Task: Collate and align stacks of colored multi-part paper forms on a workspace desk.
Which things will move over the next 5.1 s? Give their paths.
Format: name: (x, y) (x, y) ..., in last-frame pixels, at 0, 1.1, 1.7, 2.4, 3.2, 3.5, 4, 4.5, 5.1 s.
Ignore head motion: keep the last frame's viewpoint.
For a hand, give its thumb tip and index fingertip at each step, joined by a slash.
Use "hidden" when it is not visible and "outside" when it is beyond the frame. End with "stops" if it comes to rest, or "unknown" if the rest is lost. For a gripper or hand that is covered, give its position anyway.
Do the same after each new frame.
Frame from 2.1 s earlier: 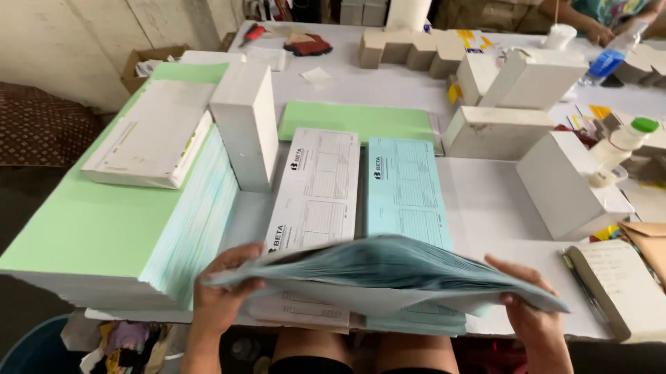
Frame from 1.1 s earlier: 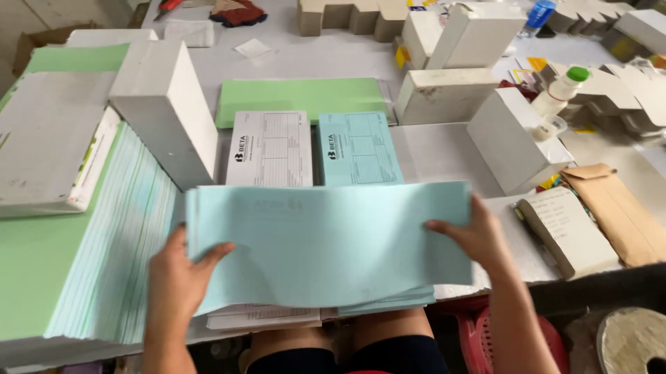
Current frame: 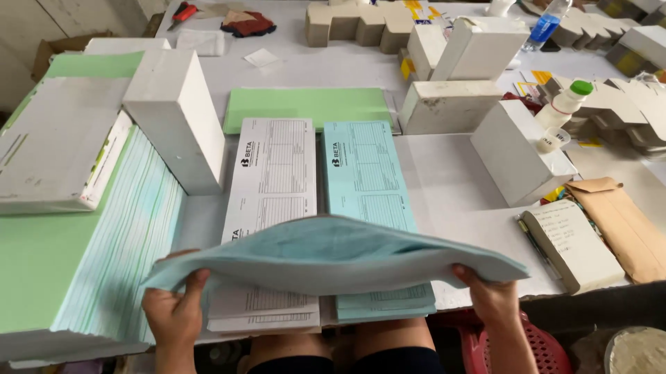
sheaf of blue and white paper forms: (335, 258) (389, 235) (399, 231) (393, 229) (397, 227) (379, 220) (383, 230) (405, 164) (479, 57)
left hand: (206, 268)/(195, 256) (352, 146)/(364, 143) (343, 153)/(360, 143) (342, 156)/(359, 145) (350, 162)/(322, 144) (354, 162)/(346, 156) (358, 159)/(355, 150) (373, 111)/(367, 82) (406, 65)/outside

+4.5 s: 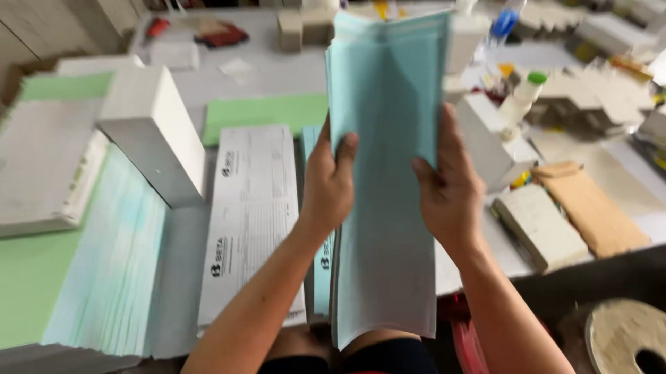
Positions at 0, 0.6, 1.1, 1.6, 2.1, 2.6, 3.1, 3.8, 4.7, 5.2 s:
sheaf of blue and white paper forms: (385, 182) (437, 88) (436, 88) (454, 97) (442, 103) (442, 81) (439, 102) (386, 117) (321, 278) (334, 276)
left hand: (351, 133)/(345, 105) (370, 99)/(339, 26) (378, 163)/(356, 114) (377, 191)/(353, 138) (387, 184)/(337, 130) (349, 160)/(330, 123) (359, 186)/(323, 142) (340, 223)/(332, 202) (218, 279)/(218, 274) (243, 275)/(222, 274)
right hand: (419, 159)/(447, 111) (482, 139)/(552, 68) (435, 167)/(449, 138) (435, 183)/(443, 165) (438, 177)/(453, 151) (467, 160)/(456, 151) (439, 181)/(443, 175) (413, 188)/(424, 178) (359, 249)/(364, 223) (416, 243)/(425, 233)

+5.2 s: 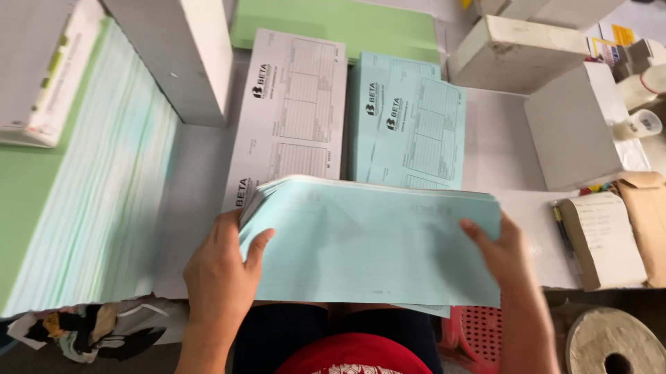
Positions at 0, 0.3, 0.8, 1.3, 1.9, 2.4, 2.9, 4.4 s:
sheaf of blue and white paper forms: (369, 244) (374, 236) (358, 242) (341, 247) (332, 233) (322, 235) (345, 241) hidden
left hand: (269, 226)/(242, 218) (215, 235)/(209, 226) (203, 254)/(188, 238) (197, 252)/(183, 222) (236, 229)/(213, 222) (230, 230)/(211, 224) (198, 264)/(178, 248) unknown
right hand: (465, 224)/(475, 212) (510, 251)/(520, 231) (494, 268)/(504, 255) (480, 271)/(486, 253) (252, 313)/(261, 237) (460, 211)/(487, 190) (487, 254)/(492, 233) (382, 7)/(383, 6)

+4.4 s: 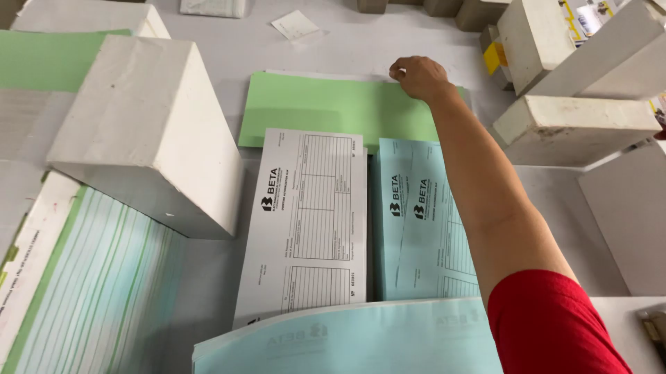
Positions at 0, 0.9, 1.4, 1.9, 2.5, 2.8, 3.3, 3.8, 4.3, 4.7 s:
sheaf of blue and white paper forms: hidden hidden hidden (388, 358) outside outside outside outside (383, 365) outside
beige cardboard backing sheet: (364, 76) (377, 60) (378, 56) (393, 37) outside outside outside outside outside outside
right hand: (393, 73)/(394, 70) (394, 62)/(395, 54) (394, 56)/(394, 41) (459, 18)/(451, 14) outside outside/(561, 350) outside/(516, 373) outside outside outside

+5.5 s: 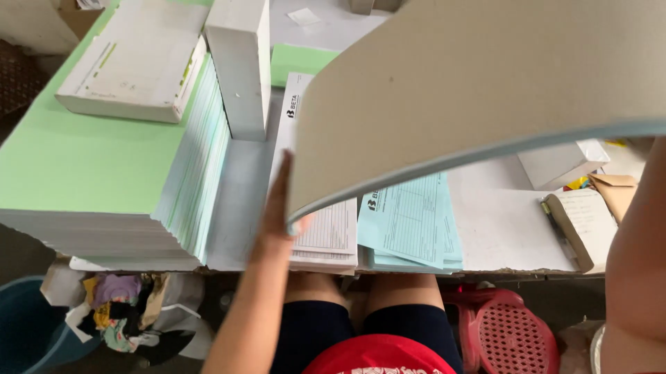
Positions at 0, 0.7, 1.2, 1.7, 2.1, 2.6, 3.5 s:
sheaf of blue and white paper forms: (447, 163) (371, 199) (398, 200) (379, 160) (350, 205) (351, 202) (349, 210)
beige cardboard backing sheet: (458, 88) (402, 166) (421, 220) (404, 198) (374, 185) (365, 173) (514, 151)
left hand: (285, 156)/(316, 148) (341, 190)/(317, 159) (254, 233)/(243, 210) (259, 202)/(237, 186) (273, 196)/(247, 196) (268, 199)/(244, 195) (269, 201)/(243, 199)
right hand: (654, 45)/(640, 49) (438, 190)/(437, 166) (512, 233)/(514, 202) (494, 208)/(498, 192) (437, 188)/(472, 162) (458, 181)/(464, 169) (592, 244)/(571, 241)

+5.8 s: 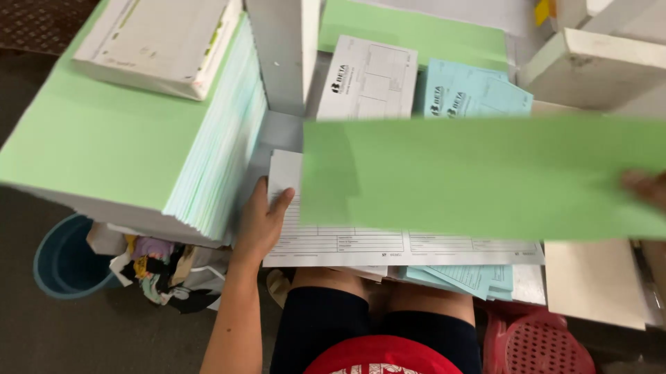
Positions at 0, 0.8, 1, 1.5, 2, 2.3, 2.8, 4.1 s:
sheaf of blue and white paper forms: (401, 244) (418, 175) (415, 174) (416, 186) (420, 181) (378, 222) (361, 226) (397, 225)
green cover sheet: (484, 177) (414, 230) (405, 228) (404, 241) (407, 234) (379, 219) (363, 219) (389, 215)
left hand: (292, 186)/(282, 183) (343, 227)/(320, 186) (312, 207)/(293, 180) (242, 222)/(243, 193) (271, 206)/(257, 186) (293, 199)/(258, 158) (481, 285)/(485, 254) (483, 255)/(479, 253)
right hand: (600, 194)/(588, 191) (489, 230)/(519, 204) (501, 225)/(533, 198) (575, 259)/(582, 233) (545, 251)/(556, 232) (480, 215)/(496, 201) (474, 205)/(488, 193) (535, 145)/(514, 151)

